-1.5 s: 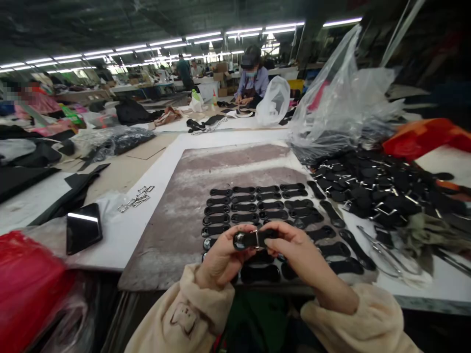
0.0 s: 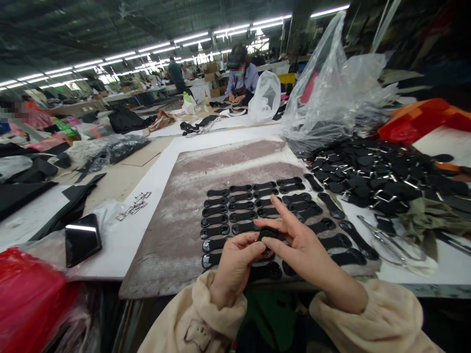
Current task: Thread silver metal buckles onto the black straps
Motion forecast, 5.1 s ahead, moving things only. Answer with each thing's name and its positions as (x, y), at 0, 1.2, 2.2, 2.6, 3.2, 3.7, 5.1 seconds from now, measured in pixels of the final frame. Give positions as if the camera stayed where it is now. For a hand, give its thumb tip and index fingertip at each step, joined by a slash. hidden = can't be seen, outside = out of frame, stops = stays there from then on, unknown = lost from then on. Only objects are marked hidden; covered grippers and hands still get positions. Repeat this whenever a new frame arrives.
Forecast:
black strap with silver buckle: (268, 240) (256, 237) (254, 234) (252, 235) (260, 238) (255, 237) (269, 244)
left hand: (266, 244)/(267, 239) (256, 236)/(252, 238) (255, 239)/(258, 230) (250, 236)/(255, 230) (262, 242)/(267, 248) (254, 240)/(257, 246) (269, 251)/(273, 259)
right hand: (267, 238)/(273, 197) (263, 233)/(259, 227) (263, 236)/(254, 229) (262, 234)/(255, 224) (266, 232)/(263, 238) (270, 230)/(263, 226) (262, 239)/(266, 251)

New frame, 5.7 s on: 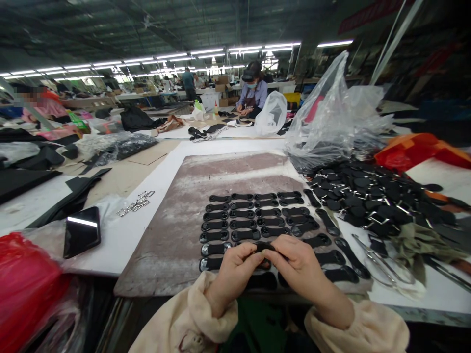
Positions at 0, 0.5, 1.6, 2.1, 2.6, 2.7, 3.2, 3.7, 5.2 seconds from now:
black strap: (219, 198) (219, 198) (219, 198) (219, 198) (219, 198) hidden hidden hidden (209, 197)
silver metal buckle: hidden hidden hidden hidden hidden hidden (139, 203) (121, 215) (137, 227)
left hand: (265, 253)/(269, 264) (271, 261)/(271, 271) (266, 260)/(267, 261) (208, 222)/(214, 218) (117, 227)/(121, 225) (114, 228)/(117, 226) (105, 232)/(109, 231) (97, 233)/(107, 225) (140, 228)/(135, 218)
right hand: (266, 249)/(273, 265) (265, 252)/(264, 264) (271, 252)/(270, 261) unknown

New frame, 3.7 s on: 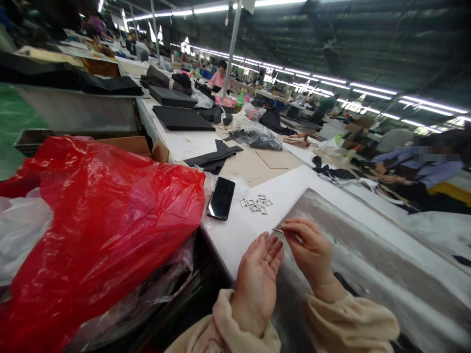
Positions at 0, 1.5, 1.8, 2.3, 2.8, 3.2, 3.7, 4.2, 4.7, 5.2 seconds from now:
black strap: hidden (357, 286) outside outside outside outside outside outside outside outside
silver metal buckle: (278, 230) (312, 282) (327, 303) outside outside outside outside outside outside outside
left hand: (265, 239)/(270, 235) (317, 289)/(314, 267) (330, 299)/(334, 287) outside outside unknown
right hand: (285, 227)/(282, 226) (364, 291)/(362, 293) outside outside outside outside outside outside outside outside

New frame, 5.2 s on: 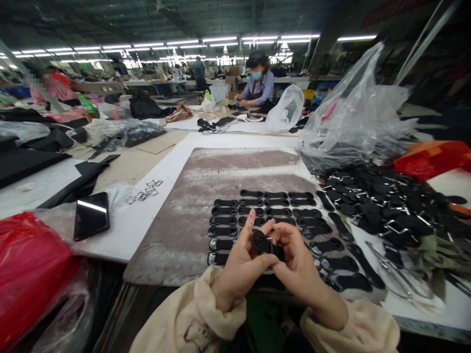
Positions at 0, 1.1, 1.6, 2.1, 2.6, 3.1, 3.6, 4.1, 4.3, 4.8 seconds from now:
silver metal buckle: (272, 248) (269, 251) (268, 254) (270, 254) (271, 254) (269, 258) (270, 259) hidden hidden hidden
left hand: (279, 257)/(253, 211) (270, 249)/(267, 241) (263, 243)/(257, 239) (279, 253)/(275, 244) (270, 244)/(264, 238) (272, 244)/(264, 242) (271, 245)/(263, 242) (269, 241)/(267, 235) (267, 241)/(266, 238) (271, 240)/(274, 239)
right hand: (271, 258)/(273, 230) (274, 253)/(287, 207) (266, 259)/(291, 212) (280, 241)/(290, 209) (274, 243)/(270, 230) (276, 240)/(272, 232) (276, 239)/(271, 235) (278, 239)/(275, 237) (277, 240)/(274, 240) (279, 239)/(277, 242)

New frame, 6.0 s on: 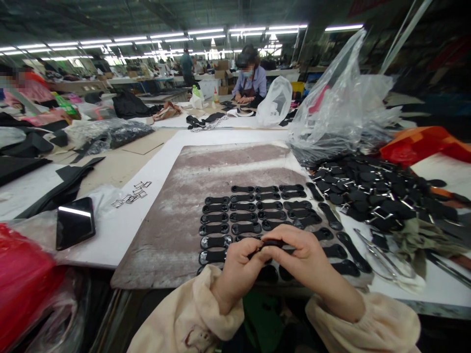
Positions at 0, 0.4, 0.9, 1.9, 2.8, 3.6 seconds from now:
black strap: (269, 244) (268, 244) (268, 243) (258, 241) (256, 246) (265, 241)
left hand: (269, 250)/(272, 257) (269, 249)/(273, 237) (266, 247)/(267, 250) (256, 237)/(255, 238) (259, 235)/(262, 238) (264, 244)/(269, 234)

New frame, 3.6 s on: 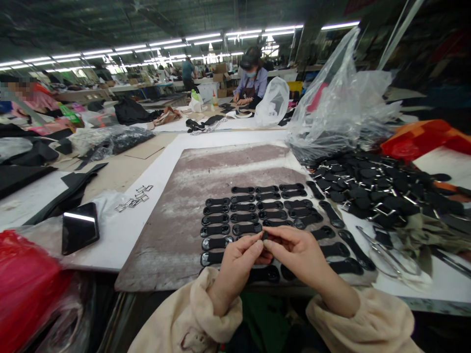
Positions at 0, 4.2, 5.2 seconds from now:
silver metal buckle: hidden (145, 199) (156, 220)
left hand: (264, 243)/(269, 234) (111, 226)/(111, 223) (152, 212)/(150, 207)
right hand: (268, 241)/(260, 231) (140, 198)/(146, 197) (191, 238)/(183, 224)

